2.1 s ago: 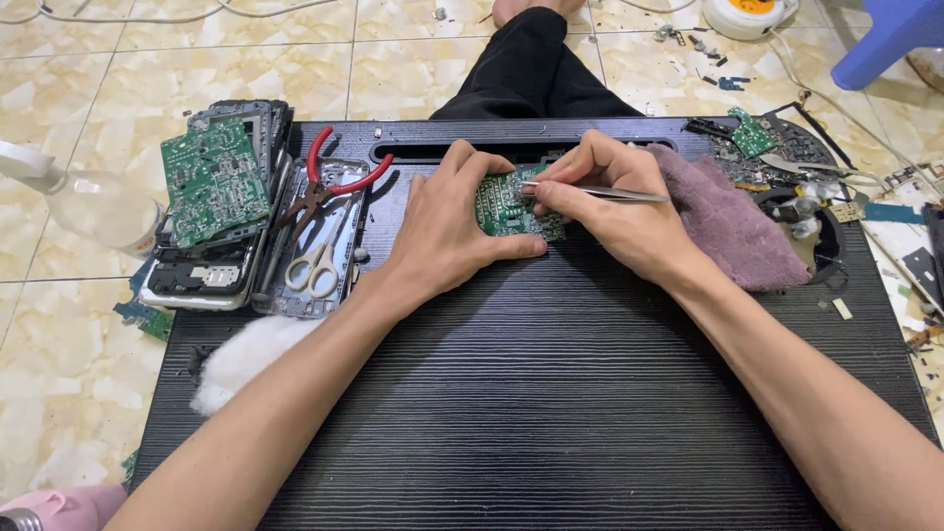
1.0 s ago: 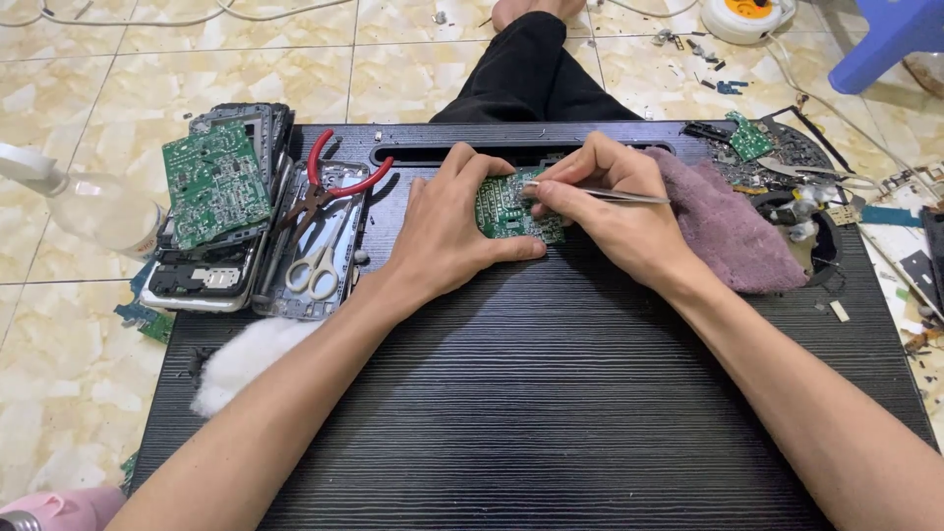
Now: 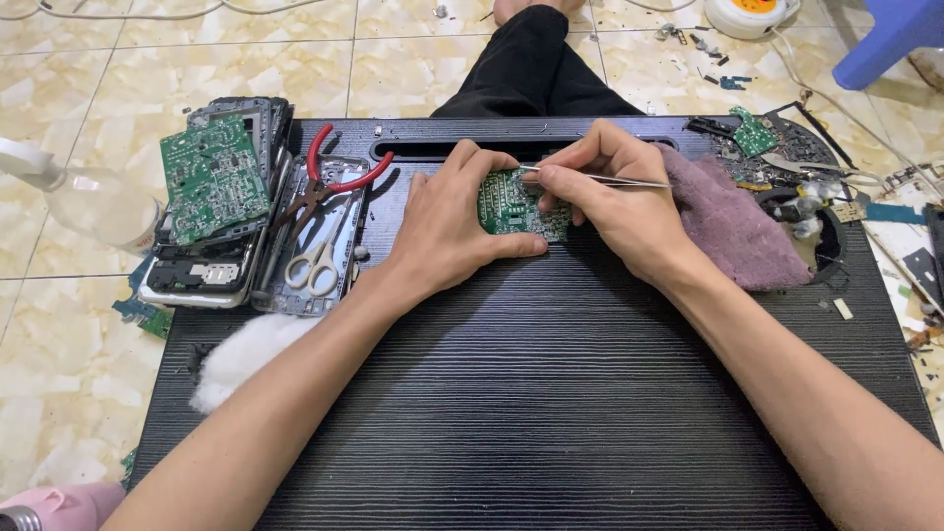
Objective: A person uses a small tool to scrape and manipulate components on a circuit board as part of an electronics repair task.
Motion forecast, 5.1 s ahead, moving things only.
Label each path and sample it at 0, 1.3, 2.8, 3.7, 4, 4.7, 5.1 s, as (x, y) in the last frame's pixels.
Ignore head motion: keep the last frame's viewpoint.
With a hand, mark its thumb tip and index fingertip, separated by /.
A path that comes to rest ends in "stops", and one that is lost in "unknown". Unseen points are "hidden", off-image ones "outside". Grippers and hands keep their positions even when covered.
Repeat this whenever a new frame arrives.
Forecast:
metal tweezers: (596, 177) (598, 178) (597, 191) (588, 193) (595, 186) (620, 173) (614, 138)
left hand: (547, 250)/(514, 169) (548, 251)/(513, 172) (546, 253)/(512, 173) (548, 253)/(518, 168) (545, 256)/(518, 170) (504, 189)/(499, 169) (483, 156)/(489, 144)
right hand: (546, 172)/(559, 171) (545, 173)/(559, 173) (536, 196)/(549, 194) (528, 199)/(542, 192) (533, 192)/(547, 185) (566, 147)/(564, 155) (586, 105)/(577, 121)

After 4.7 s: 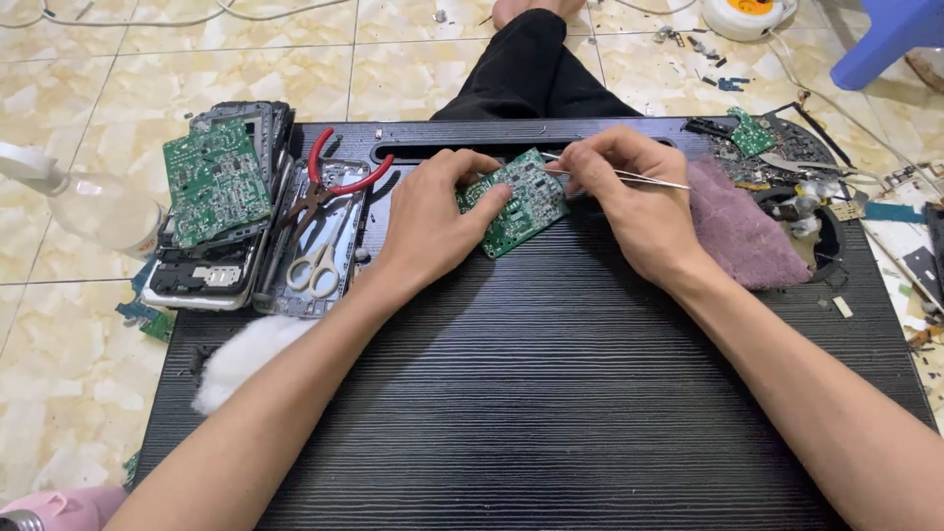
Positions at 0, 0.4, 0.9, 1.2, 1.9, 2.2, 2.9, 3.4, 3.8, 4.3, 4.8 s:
metal tweezers: (617, 174) (609, 140) (539, 103) (583, 153) (585, 217) (586, 216) (580, 223) (586, 219) (579, 230) (601, 206) (594, 205)
left hand: (501, 192)/(496, 172) (479, 159)/(486, 146) (467, 133)/(500, 160) (450, 141)/(449, 115) (490, 183)/(479, 188) (491, 181)/(476, 190) (490, 180)/(474, 185) (493, 186)/(477, 189) stops
right hand: (562, 149)/(560, 157) (581, 107)/(572, 123) (528, 62)/(502, 86) (544, 136)/(540, 143) (532, 223)/(545, 220) (532, 224)/(545, 223) (530, 229)/(541, 225) (533, 222)/(545, 220) (526, 231)/(537, 227) (543, 204)/(558, 203) (541, 206)/(553, 204)

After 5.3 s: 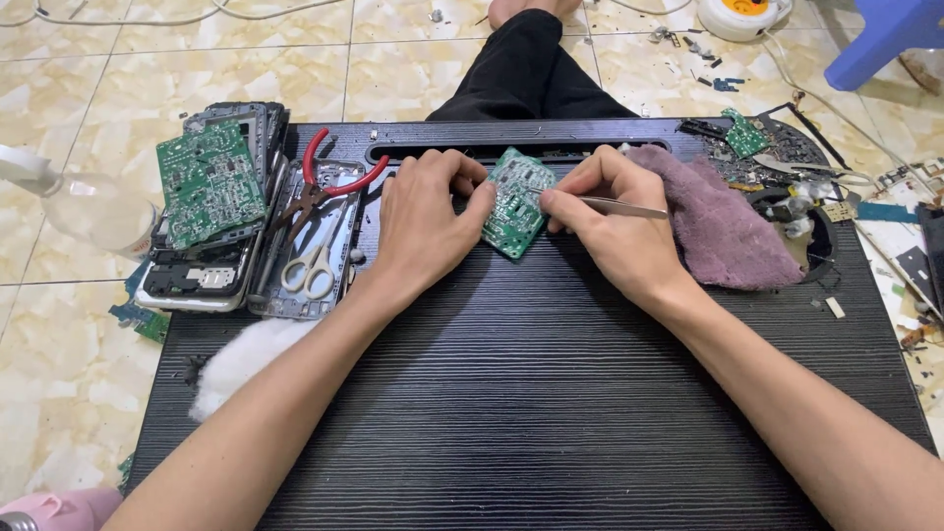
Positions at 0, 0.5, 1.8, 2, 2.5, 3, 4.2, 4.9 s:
green circuit board: (512, 202) (513, 207) (515, 208) (506, 195) (485, 165) (455, 160) (498, 182) (510, 204)
metal tweezers: (602, 204) (594, 197) (596, 193) (617, 188) (622, 186) (678, 199) (630, 208) (600, 209)
purple cloth: (714, 220) (714, 220) (714, 220) (714, 220) (714, 220) (696, 207) (641, 188) (694, 206)
left hand: (488, 188)/(482, 181) (528, 243)/(493, 179) (526, 245)/(497, 180) (510, 211)/(490, 166) (489, 165)/(493, 151) (449, 146)/(441, 140) (485, 172)/(475, 150) (536, 248)/(506, 174)
right hand: (547, 197)/(563, 198) (542, 198)/(558, 195) (537, 200)/(545, 197) (558, 175)/(573, 181) (578, 155)/(591, 169) (637, 189)/(651, 164) (619, 185)/(629, 179) (560, 199)/(560, 172)

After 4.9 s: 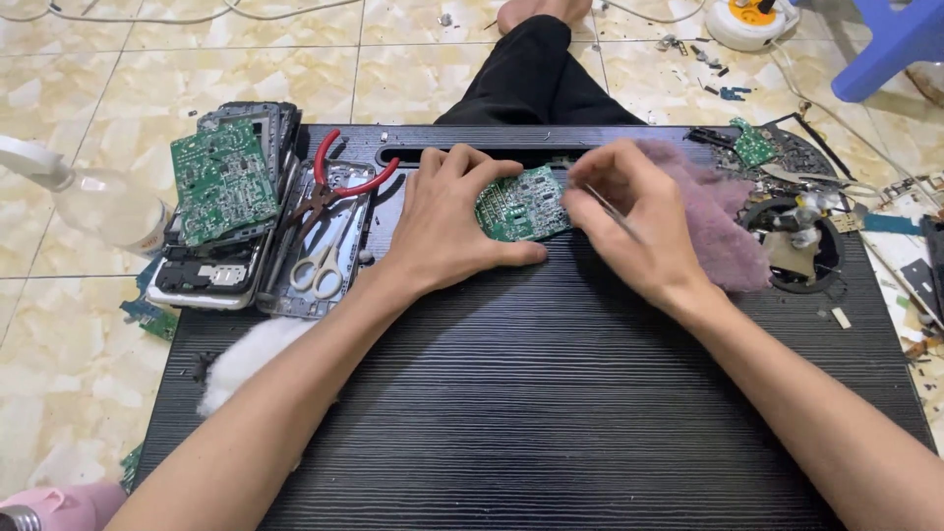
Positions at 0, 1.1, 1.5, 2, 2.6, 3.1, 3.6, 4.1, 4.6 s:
right hand: (571, 200)/(572, 174) (555, 207)/(576, 197) (558, 210)/(580, 202) (555, 210)/(579, 201) (566, 205)/(568, 190) (565, 199)/(556, 188) stops

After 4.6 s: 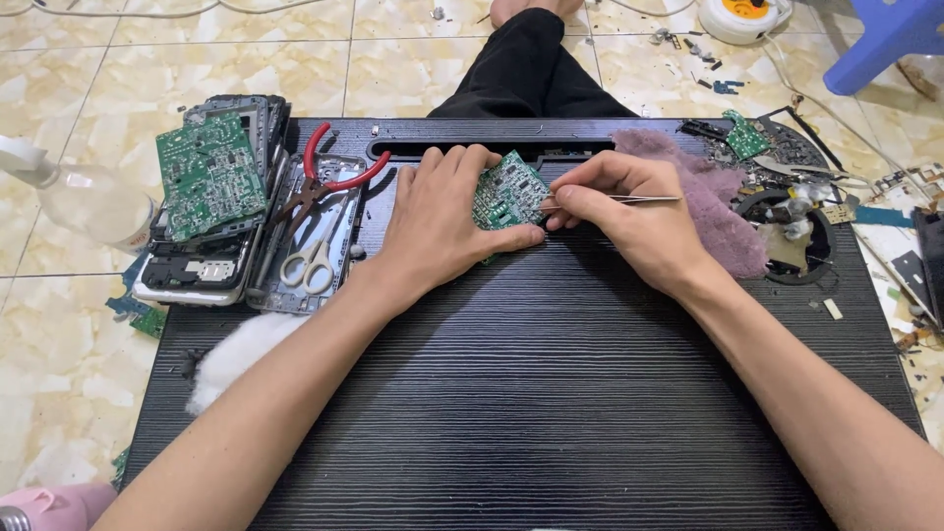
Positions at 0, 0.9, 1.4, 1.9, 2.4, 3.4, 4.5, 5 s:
metal tweezers: (612, 198) (608, 203) (608, 190) (603, 192) (604, 189) (581, 190) (597, 188) (621, 169)
left hand: (543, 236)/(494, 165) (543, 236)/(495, 165) (544, 236)/(495, 165) (545, 236)/(496, 165) (544, 234)/(499, 163) (523, 236)/(486, 161) (533, 229)/(501, 159) (517, 208)/(492, 137)
right hand: (559, 196)/(551, 185) (560, 196)/(551, 187) (560, 183)/(555, 171) (545, 199)/(548, 177) (546, 193)/(543, 177) (527, 192)/(526, 175) (547, 184)/(543, 173) (580, 149)/(581, 143)

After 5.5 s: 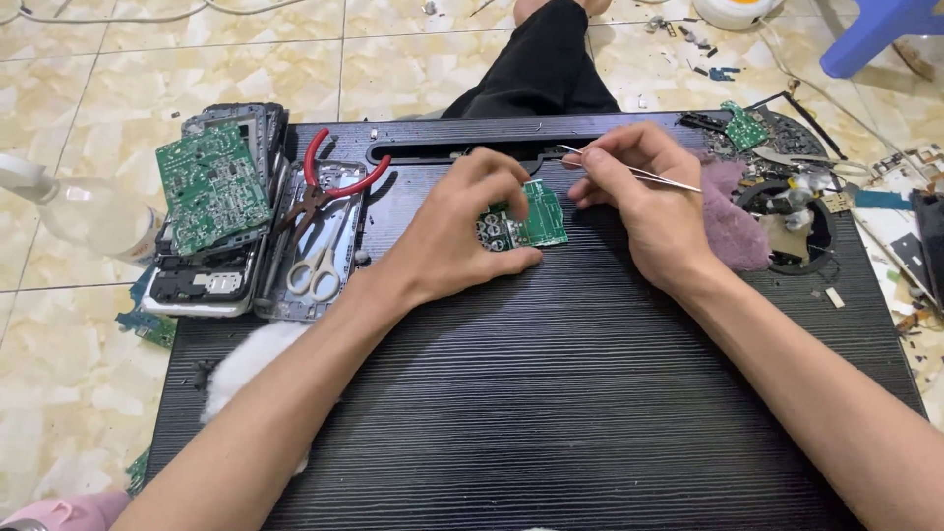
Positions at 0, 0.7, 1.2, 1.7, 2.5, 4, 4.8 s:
metal tweezers: (630, 168) (612, 182) (617, 174) (598, 179) (618, 166) (628, 172) (613, 192)
left hand: (534, 253)/(518, 217) (528, 249)/(512, 177) (526, 250)/(504, 178) (528, 253)/(502, 179) (528, 258)/(505, 175) (539, 245)/(507, 210) (541, 241)/(493, 185)
right hand: (589, 150)/(595, 148) (556, 195)/(572, 172) (568, 181)/(589, 160) (558, 192)/(576, 173) (567, 164)/(588, 157) (571, 167)/(607, 166) (562, 192)/(579, 192)

